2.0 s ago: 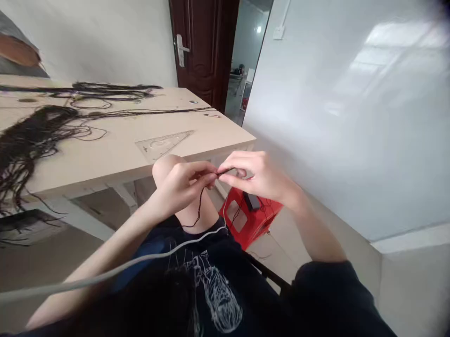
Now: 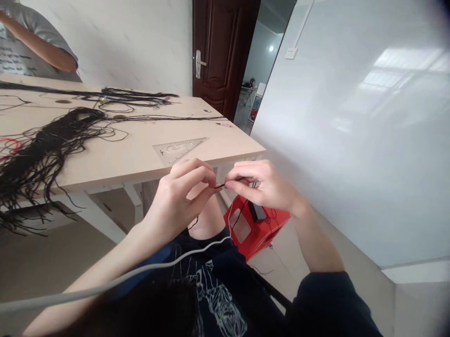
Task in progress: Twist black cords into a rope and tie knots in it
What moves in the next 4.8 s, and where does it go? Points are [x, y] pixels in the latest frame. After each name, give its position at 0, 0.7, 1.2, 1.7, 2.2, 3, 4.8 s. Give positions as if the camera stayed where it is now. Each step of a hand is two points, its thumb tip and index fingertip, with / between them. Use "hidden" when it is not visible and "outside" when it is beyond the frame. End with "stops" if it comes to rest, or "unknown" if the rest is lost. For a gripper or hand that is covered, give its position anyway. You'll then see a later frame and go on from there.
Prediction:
black twisted cord: [220, 186] [219, 186] [209, 183] [200, 178] [202, 180] [208, 163] [195, 188]
left hand: [216, 185]/[214, 190] [220, 189]/[218, 189] [210, 183]/[207, 184] [196, 183]/[193, 189] [196, 178]/[192, 189] [203, 159]/[191, 169] unknown
right hand: [227, 186]/[225, 191] [222, 183]/[232, 195] [210, 180]/[224, 190] [201, 180]/[212, 188] [203, 181]/[214, 189] [203, 164]/[225, 170] [227, 178]/[232, 183]

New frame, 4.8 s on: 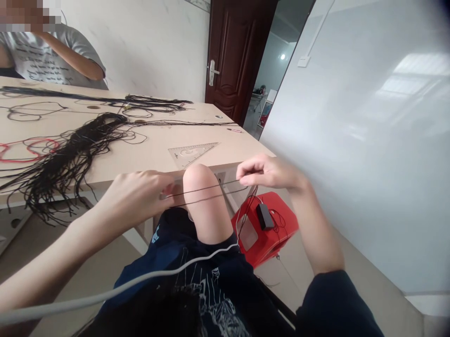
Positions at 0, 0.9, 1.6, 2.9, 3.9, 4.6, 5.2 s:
black twisted cord: [210, 191] [182, 179] [205, 180] [240, 183] [244, 191] [240, 208] [240, 206]
right hand: [240, 183]/[245, 189] [181, 180]/[187, 185] [196, 181]/[204, 185] [268, 180]/[270, 185] [274, 187]/[277, 193] [273, 201]/[276, 208] [269, 202]/[273, 205]

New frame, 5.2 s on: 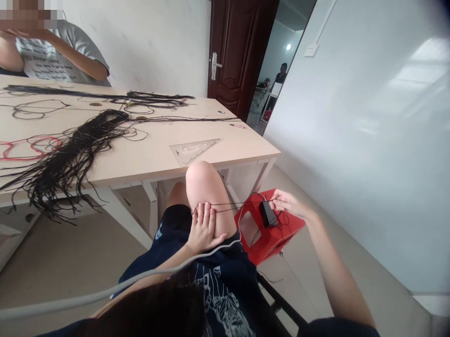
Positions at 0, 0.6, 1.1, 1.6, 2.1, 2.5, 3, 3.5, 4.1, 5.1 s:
right hand: [272, 200]/[276, 203] [270, 207]/[275, 214] [271, 209]/[277, 215] [271, 210]/[277, 212] [270, 211]/[276, 213] [270, 210]/[274, 213] [271, 205]/[273, 210] [268, 210]/[269, 212] stops

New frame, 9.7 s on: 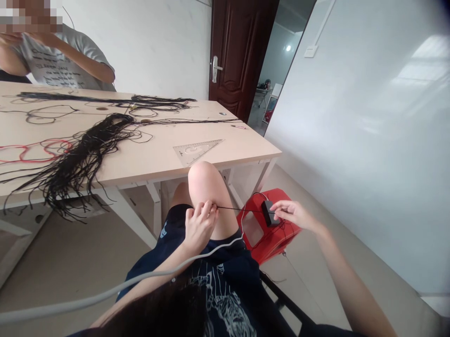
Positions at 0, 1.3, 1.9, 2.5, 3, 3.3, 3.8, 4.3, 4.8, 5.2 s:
black twisted cord: [242, 209] [236, 203] [208, 153] [191, 141] [188, 145] [188, 145] [188, 146] [188, 144] [187, 144] [184, 143]
clear triangular ruler: [193, 151] [193, 151] [193, 151] [193, 151] [193, 151] [193, 151] [187, 154] [186, 154] stops
left hand: [216, 210]/[216, 207] [207, 202]/[205, 206] [176, 152]/[174, 156] [172, 145]/[170, 146] [169, 150]/[166, 152] [168, 149]/[165, 153] [168, 148]/[166, 153] [168, 144]/[167, 149] [165, 145]/[163, 150] [162, 143]/[159, 148]
right hand: [274, 212]/[271, 212] [272, 206]/[270, 210] [243, 156]/[243, 158] [210, 135]/[210, 133] [206, 142]/[205, 141] [207, 141]/[206, 142] [212, 143]/[207, 145] [212, 141]/[207, 144] [210, 141]/[205, 144] [207, 141]/[204, 142]

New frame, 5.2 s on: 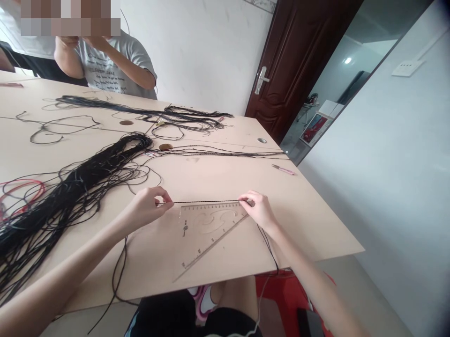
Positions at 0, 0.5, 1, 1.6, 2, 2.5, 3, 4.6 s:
black twisted cord: [207, 201] [204, 203] [203, 203] [205, 204] [207, 203] [208, 204] [208, 202] [305, 209]
left hand: [173, 202]/[168, 206] [170, 204]/[166, 208] [171, 205]/[167, 210] [167, 204]/[167, 213] [174, 217]/[174, 210] [177, 211]/[181, 204] [183, 209]/[178, 207] unknown
right hand: [242, 201]/[237, 201] [237, 200]/[235, 202] [240, 203]/[233, 209] [240, 204]/[233, 207] [239, 203]/[234, 207] [240, 203]/[234, 208] [239, 203]/[232, 203] [247, 299]/[241, 274]

